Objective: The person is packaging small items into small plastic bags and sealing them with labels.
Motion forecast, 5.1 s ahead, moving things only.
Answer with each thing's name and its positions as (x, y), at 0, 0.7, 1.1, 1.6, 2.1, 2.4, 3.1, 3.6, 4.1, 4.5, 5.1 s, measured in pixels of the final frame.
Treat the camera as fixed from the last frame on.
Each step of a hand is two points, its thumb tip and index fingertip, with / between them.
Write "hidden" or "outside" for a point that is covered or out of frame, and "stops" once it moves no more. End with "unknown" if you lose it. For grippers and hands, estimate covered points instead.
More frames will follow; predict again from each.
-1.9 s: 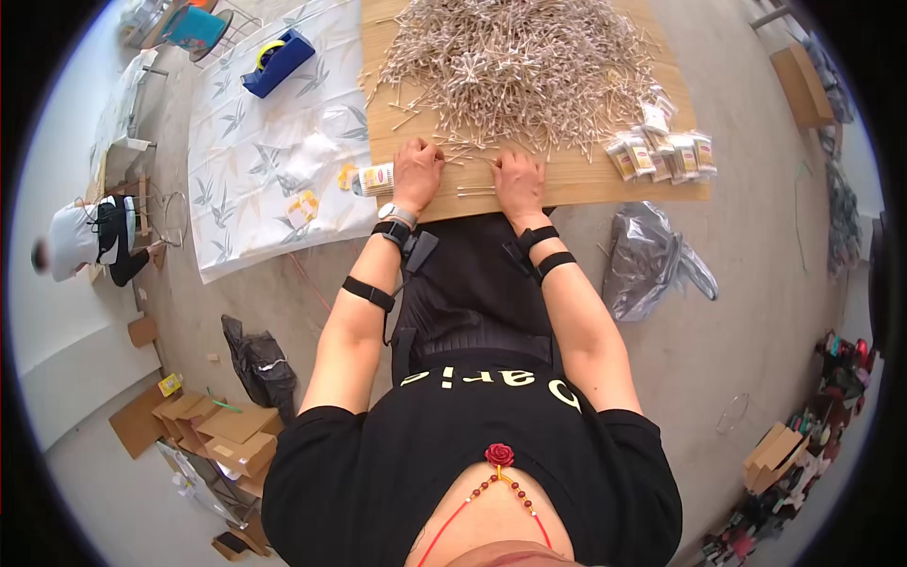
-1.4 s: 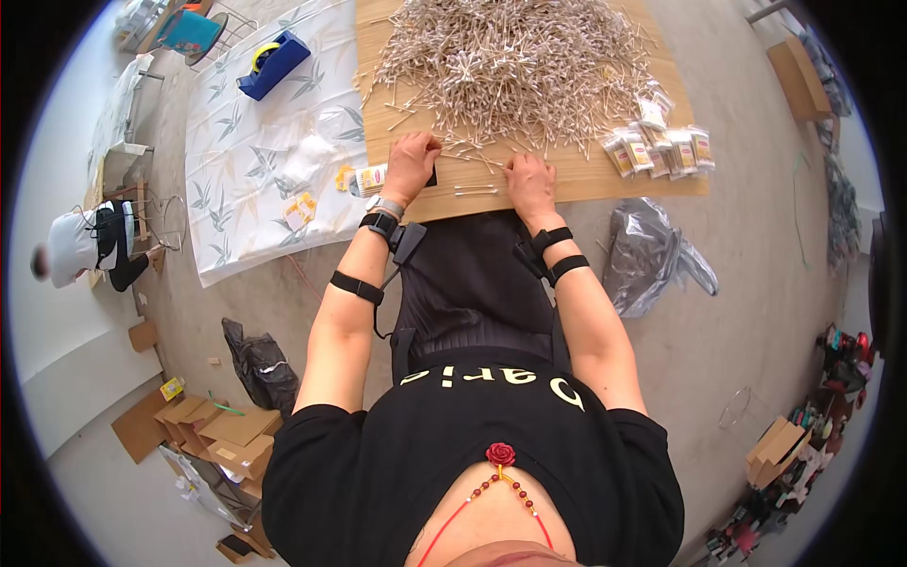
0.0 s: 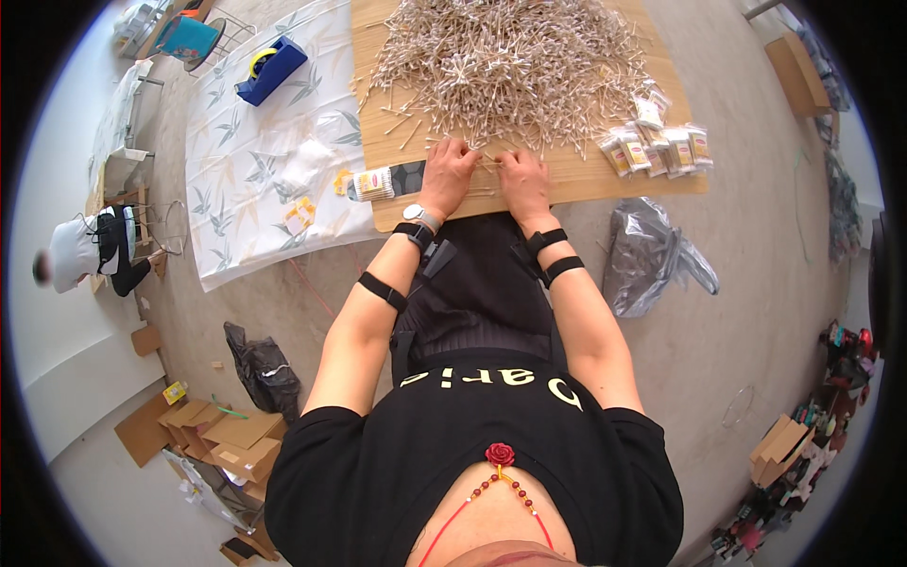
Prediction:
left hand: (473, 165)/(477, 156) (461, 158)/(460, 152) (472, 157)/(477, 153) (439, 131)/(443, 123) (441, 170)/(441, 162) (427, 168)/(427, 162) (471, 190)/(467, 185) (468, 187)/(464, 184) (466, 182)/(464, 179) (433, 149)/(433, 145) (456, 170)/(455, 166)
right hand: (500, 168)/(499, 161) (506, 166)/(504, 162) (511, 166)/(506, 160) (490, 177)/(488, 174) (507, 178)/(512, 170) (511, 179)/(516, 173) (495, 166)/(494, 162) (478, 158)/(480, 155) (493, 157)/(492, 153) (493, 160)/(496, 155) (476, 155)/(479, 150)

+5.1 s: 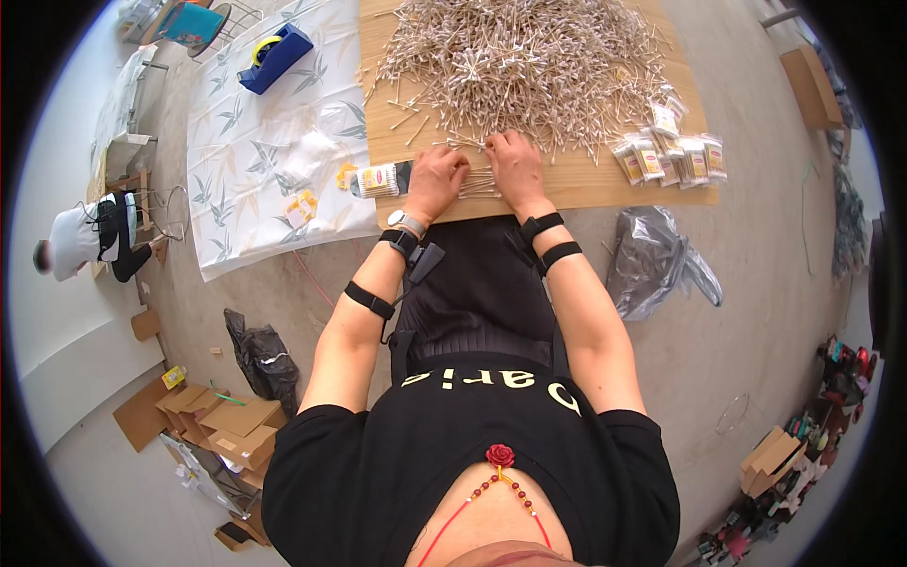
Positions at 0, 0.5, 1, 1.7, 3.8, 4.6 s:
left hand: (464, 168)/(463, 163) (451, 145)/(451, 138) (450, 143)/(449, 139) (458, 158)/(455, 154) (440, 158)/(442, 153) (397, 120)/(399, 116)
right hand: (486, 153)/(489, 148) (484, 143)/(483, 140) (479, 142)/(481, 141) (494, 163)/(492, 160) (508, 174)/(507, 161) (497, 155)/(500, 150)

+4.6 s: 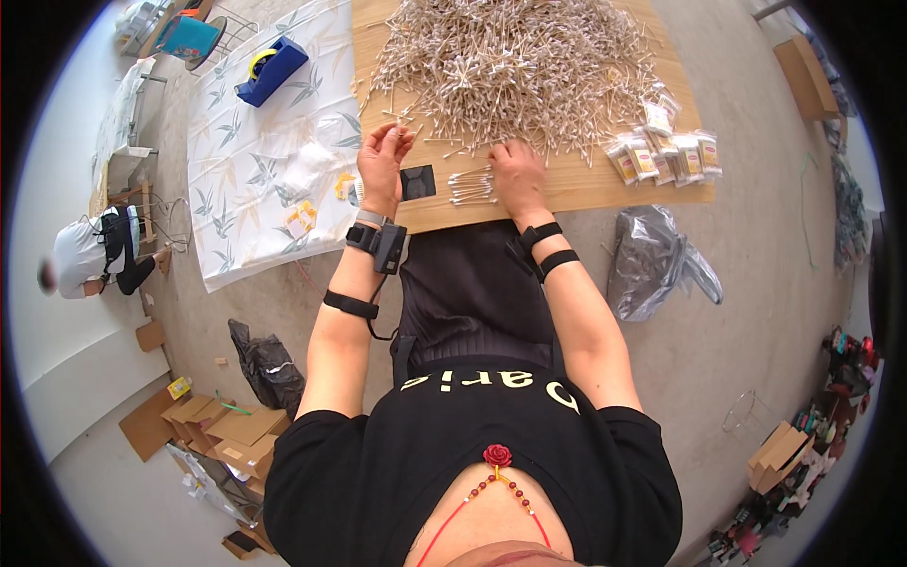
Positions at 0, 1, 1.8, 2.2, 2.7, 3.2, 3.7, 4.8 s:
left hand: (392, 130)/(394, 126) (477, 205)/(473, 184) (463, 171)/(465, 166) (457, 166)/(458, 158) (454, 183)/(457, 168) (449, 192)/(443, 180) (450, 185)/(446, 179) (453, 194)/(450, 187)
right hand: (491, 160)/(494, 156) (553, 155)/(550, 155) (515, 168)/(517, 160) (502, 183)/(502, 172) (506, 186)/(505, 173) (488, 188)/(485, 178) stops

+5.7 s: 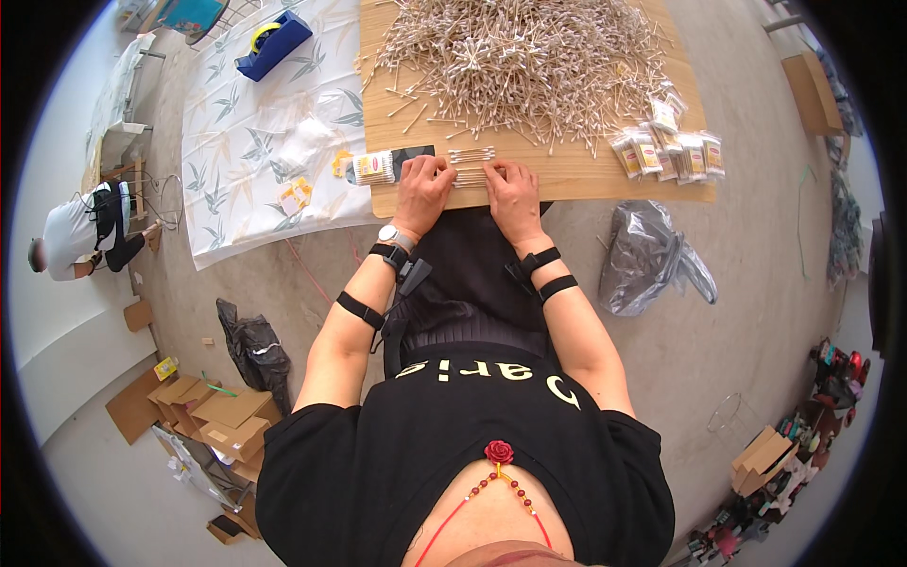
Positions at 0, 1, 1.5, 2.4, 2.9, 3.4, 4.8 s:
left hand: (451, 180)/(452, 175) (473, 202)/(445, 162) (461, 198)/(454, 170) (467, 192)/(463, 188) (470, 195)/(467, 188) (452, 155)/(444, 143) (456, 189)/(449, 178)
right hand: (489, 182)/(486, 166) (476, 197)/(499, 158) (500, 194)/(506, 168) (504, 193)/(506, 185) (501, 194)/(504, 187) (607, 110)/(609, 112) (492, 191)/(490, 179)

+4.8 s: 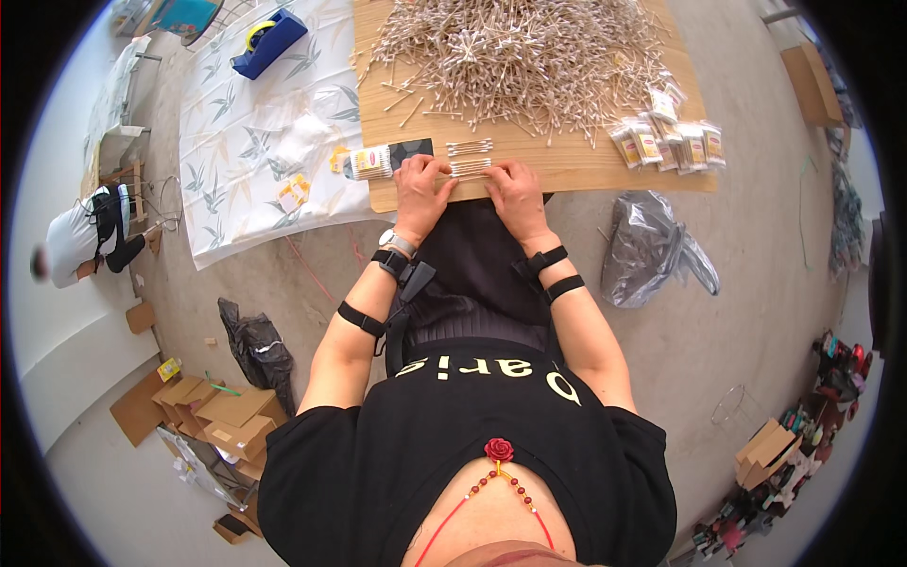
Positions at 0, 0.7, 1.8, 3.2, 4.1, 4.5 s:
left hand: (454, 182)/(446, 171) (448, 175)/(444, 170) (449, 169)/(447, 160) (443, 165)/(437, 156) (469, 179)/(466, 174) (480, 184)/(463, 134)
right hand: (490, 183)/(488, 171) (482, 182)/(481, 176) (486, 182)/(487, 177) (490, 156)/(492, 152) (505, 166)/(506, 163) (506, 167)/(507, 156)

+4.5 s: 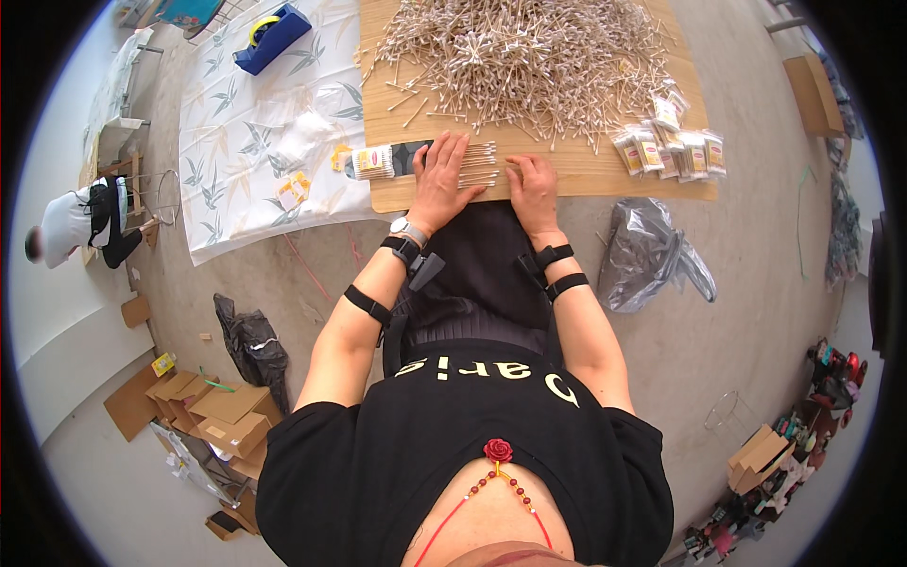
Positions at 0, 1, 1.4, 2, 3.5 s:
left hand: (482, 187)/(467, 137) (459, 158)/(455, 151) (457, 154)/(457, 148) (462, 152)/(464, 143) (473, 190)/(441, 149)
right hand: (508, 171)/(510, 160) (481, 171)/(478, 153) (488, 171)/(488, 150) (496, 170)/(497, 150) unknown

